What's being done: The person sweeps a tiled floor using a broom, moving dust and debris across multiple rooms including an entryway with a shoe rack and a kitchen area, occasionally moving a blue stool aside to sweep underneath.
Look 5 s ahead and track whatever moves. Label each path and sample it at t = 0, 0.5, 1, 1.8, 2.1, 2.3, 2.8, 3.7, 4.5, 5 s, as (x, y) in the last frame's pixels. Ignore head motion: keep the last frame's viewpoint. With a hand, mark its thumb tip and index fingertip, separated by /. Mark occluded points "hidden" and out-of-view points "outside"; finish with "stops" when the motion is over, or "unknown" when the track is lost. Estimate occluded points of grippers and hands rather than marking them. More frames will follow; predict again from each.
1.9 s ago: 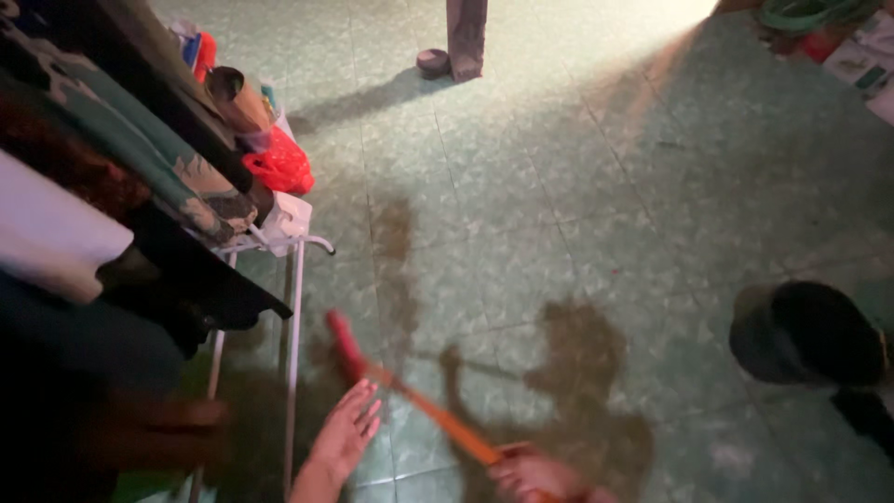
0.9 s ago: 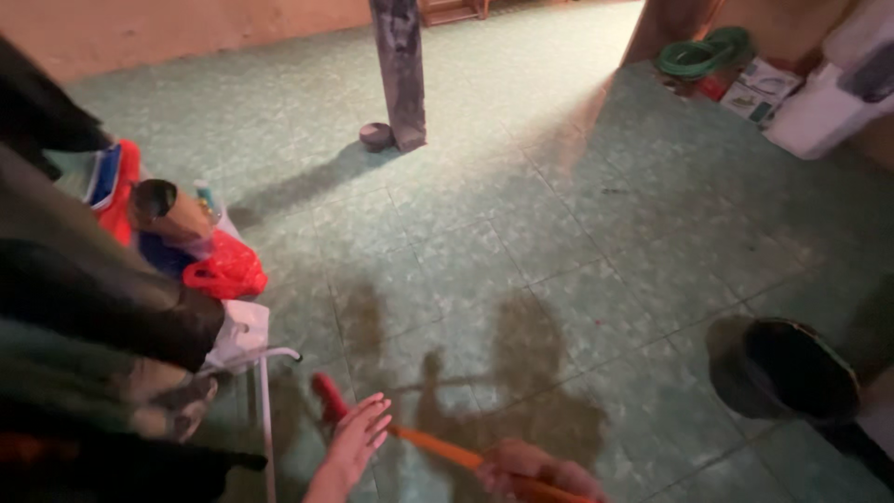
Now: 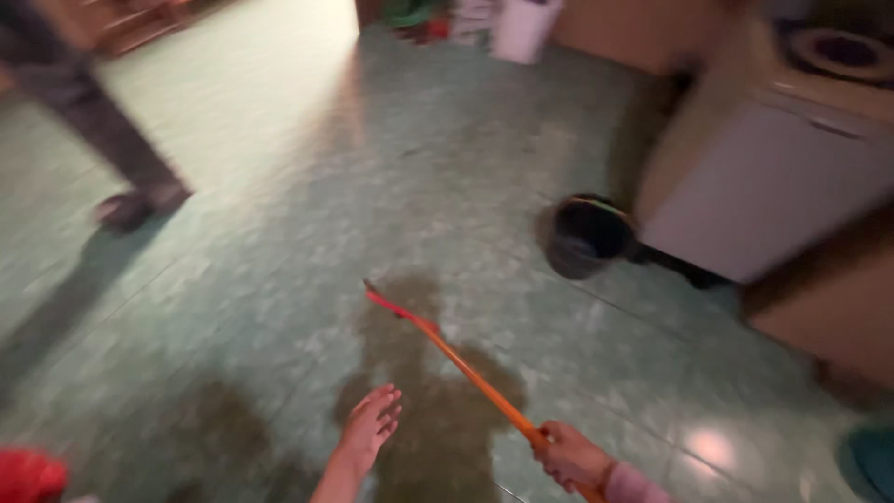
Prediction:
broom with orange handle and pink head: (468, 372) (684, 443) outside (544, 387) (647, 465) outside (529, 373) (548, 362) (758, 377) (582, 295)
left hand: (387, 399)/(390, 388) (527, 362)/(529, 355) (602, 382)/(607, 378) (506, 309)/(512, 313) (498, 300)/(505, 300) (496, 296)/(503, 297) (496, 302)/(503, 301) (487, 289)/(493, 291) (535, 262)/(545, 266) (530, 256)/(530, 262)
right hand: (535, 451)/(533, 448) outside outside (534, 401)/(529, 409) outside outside (552, 392)/(545, 393) (547, 378)/(541, 378) (760, 397)/(750, 393) (731, 349)/(725, 353)

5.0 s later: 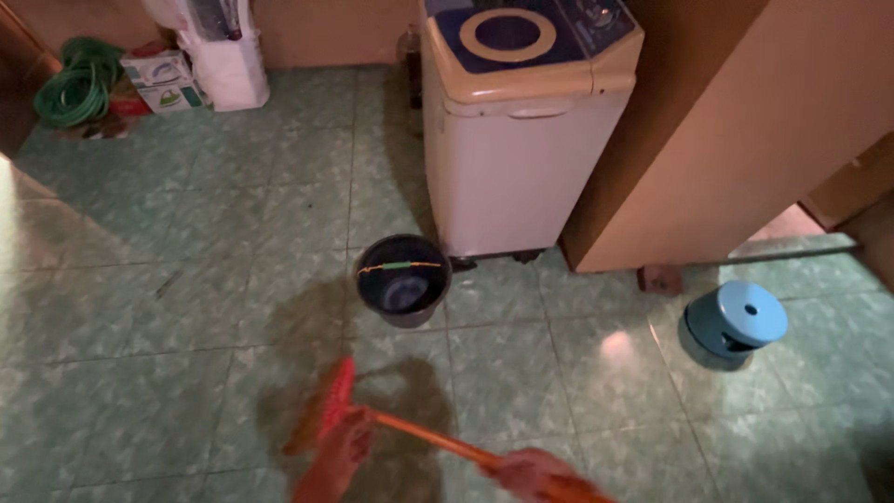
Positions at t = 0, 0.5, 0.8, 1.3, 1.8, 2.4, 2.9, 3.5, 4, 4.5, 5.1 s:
broom with orange handle and pink head: (430, 437) (644, 381) (582, 361) (418, 443) (478, 455) (355, 493) outside outside outside outside outside
left hand: (355, 417)/(362, 414) (368, 405)/(373, 410) (352, 419)/(367, 424) (316, 470)/(336, 445) (252, 487)/(277, 474) outside outside outside outside outside outside
right hand: (589, 413)/(587, 411) (611, 387)/(612, 391) (583, 392)/(588, 409) (449, 446)/(445, 443) outside outside outside outside outside outside outside

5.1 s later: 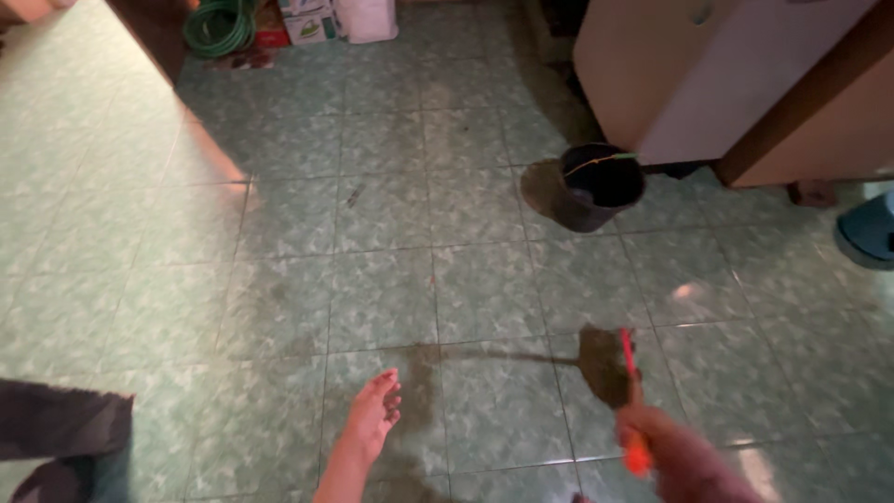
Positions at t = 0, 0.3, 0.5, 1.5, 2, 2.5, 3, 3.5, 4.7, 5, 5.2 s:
broom with orange handle and pink head: (634, 394) (504, 328) (528, 298) (511, 299) (509, 378) outside (464, 348) (478, 430) (446, 486) (393, 454) (347, 338)
left hand: (389, 382)/(392, 376) (394, 388)/(395, 382) (399, 390)/(399, 382) (390, 492)/(388, 480) outside outside outside outside outside outside outside
right hand: (630, 423)/(633, 438) (524, 351)/(516, 351) (597, 326)/(581, 327) (540, 297)/(532, 301) (561, 370)/(556, 374) outside (497, 346)/(497, 346) (528, 367)/(519, 381) (471, 423)/(471, 417) (419, 364)/(414, 389) (357, 337)/(364, 341)

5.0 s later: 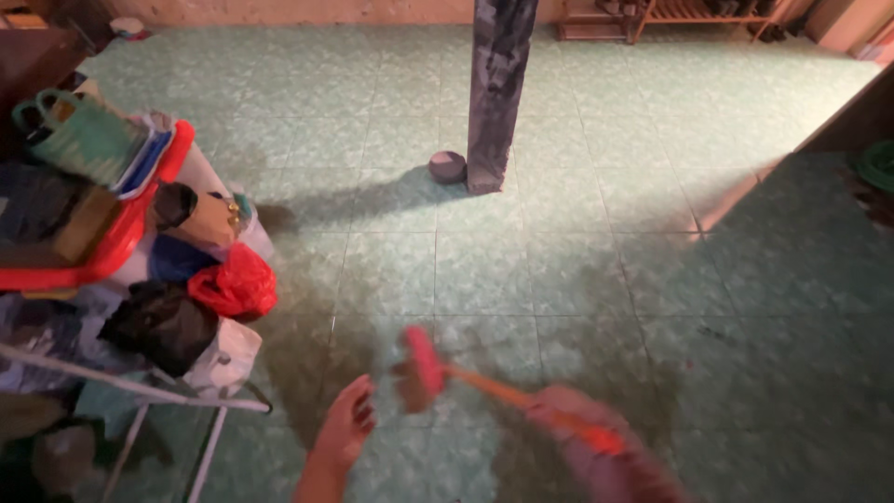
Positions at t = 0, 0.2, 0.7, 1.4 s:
broom with orange handle and pink head: (496, 388) (587, 352) (465, 345) (572, 253)
left hand: (356, 390)/(363, 381) (340, 381)/(345, 376) (372, 336)/(375, 332) (368, 261)/(369, 259)
right hand: (576, 418)/(550, 412) (590, 361)/(585, 369) (528, 369)/(508, 360) (578, 271)/(575, 287)

